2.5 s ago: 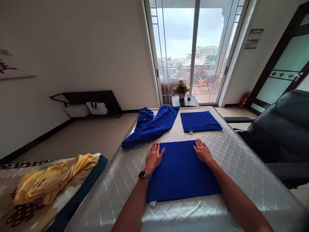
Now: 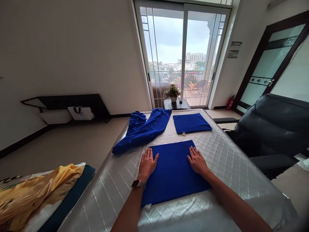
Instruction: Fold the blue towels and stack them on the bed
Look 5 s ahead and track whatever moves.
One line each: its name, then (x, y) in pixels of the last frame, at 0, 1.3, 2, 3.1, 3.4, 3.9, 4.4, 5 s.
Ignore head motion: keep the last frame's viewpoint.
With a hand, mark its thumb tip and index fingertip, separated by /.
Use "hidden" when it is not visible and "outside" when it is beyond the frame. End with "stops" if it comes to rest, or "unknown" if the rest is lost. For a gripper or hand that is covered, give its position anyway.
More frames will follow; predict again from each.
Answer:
left hand: (158, 154)/(150, 149) (158, 171)/(151, 162) (199, 175)/(194, 162) (168, 182)/(159, 169) (199, 182)/(194, 166) (157, 186)/(148, 173) (156, 184)/(146, 173) (174, 160)/(167, 153)
right hand: (188, 156)/(190, 148) (191, 159)/(192, 150) (197, 174)/(195, 163) (195, 181)/(197, 169) (195, 182)/(196, 170) (196, 182)/(196, 170) (190, 158)/(192, 150) (190, 159)/(192, 150)

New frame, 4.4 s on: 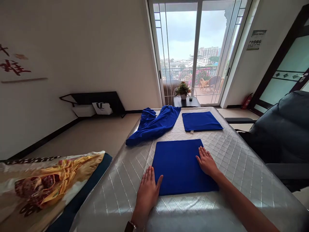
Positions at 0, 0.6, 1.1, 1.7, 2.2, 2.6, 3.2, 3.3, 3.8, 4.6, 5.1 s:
left hand: (162, 176)/(153, 165) (181, 157)/(174, 149) (167, 158)/(159, 150) (179, 151)/(174, 144) (177, 146)/(174, 141) (166, 147)/(161, 142) (165, 147)/(160, 141) (166, 146)/(160, 141) (196, 155)/(192, 147) (165, 156)/(158, 148) (186, 165)/(185, 154)
right hand: (197, 156)/(199, 148) (197, 157)/(199, 148) (195, 149)/(197, 142) (195, 145)/(197, 139) (195, 145)/(197, 139) (195, 146)/(197, 139) (195, 153)/(197, 146) (195, 153)/(198, 145) (196, 153)/(197, 146) (198, 163)/(199, 154) (201, 178)/(202, 166)

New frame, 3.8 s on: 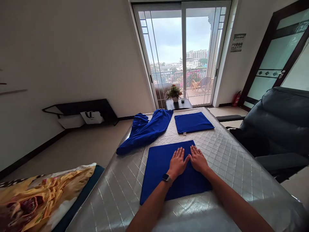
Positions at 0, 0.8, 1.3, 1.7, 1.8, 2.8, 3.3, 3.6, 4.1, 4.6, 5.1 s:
folded blue towel: (173, 170) (173, 170) (173, 170) (173, 170) (173, 170) (171, 171) (174, 170) (186, 188) (197, 149) (191, 106) (192, 120)
left hand: (189, 157)/(185, 149) (158, 161)/(151, 154) (179, 168)/(178, 157) (196, 182)/(196, 166) (180, 182)/(178, 168) (155, 205)/(153, 192) (139, 206)/(146, 195) unknown
right hand: (189, 155)/(191, 147) (192, 164)/(192, 155) (195, 180)/(196, 167) (196, 180)/(196, 167) (195, 180)/(196, 167) (205, 182)/(201, 184) (213, 178)/(206, 171) (251, 177)/(237, 166) (217, 113)/(216, 115) (212, 104)/(210, 104) (211, 125)/(209, 124)

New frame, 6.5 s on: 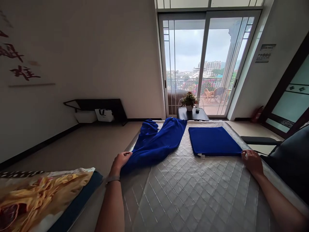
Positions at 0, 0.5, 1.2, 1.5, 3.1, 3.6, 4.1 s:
blue towel with white tag: (142, 148) (137, 151) (146, 197) outside hidden outside (208, 188)
left hand: (131, 153)/(130, 154) (126, 147)/(125, 148) outside unknown
right hand: (243, 153)/(242, 152) (244, 153)/(243, 153) (223, 211)/(210, 215) outside unknown

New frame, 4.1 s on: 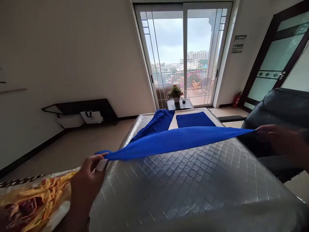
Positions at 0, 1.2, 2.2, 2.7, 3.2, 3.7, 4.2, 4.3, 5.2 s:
blue towel with white tag: (179, 139) (183, 173) stops
left hand: (107, 160)/(104, 157) (116, 205)/(124, 191) (139, 147)/(136, 140) (145, 158)/(142, 151) stops
right hand: (260, 138)/(255, 136) (250, 179)/(249, 177) (215, 148)/(215, 142) (216, 146)/(216, 141) (164, 156)/(165, 149) (195, 149)/(195, 143) (219, 146)/(220, 140) (220, 144)/(220, 139) (209, 146)/(210, 140)

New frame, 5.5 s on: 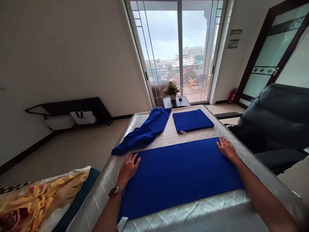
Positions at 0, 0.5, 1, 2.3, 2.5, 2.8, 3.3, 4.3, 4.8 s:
left hand: (140, 158)/(138, 153) (139, 181)/(138, 169) (138, 192)/(135, 178) (138, 193)/(136, 178) (138, 194)/(136, 179) (138, 194)/(137, 179) (140, 163)/(139, 157) (140, 158)/(138, 151) unknown
right hand: (217, 143)/(221, 137) (220, 143)/(220, 137) (159, 183)/(163, 166) (166, 165)/(168, 153) (178, 158)/(179, 149) (214, 144)/(217, 138) (217, 143)/(221, 138) (164, 158)/(166, 149) (218, 143)/(219, 137)

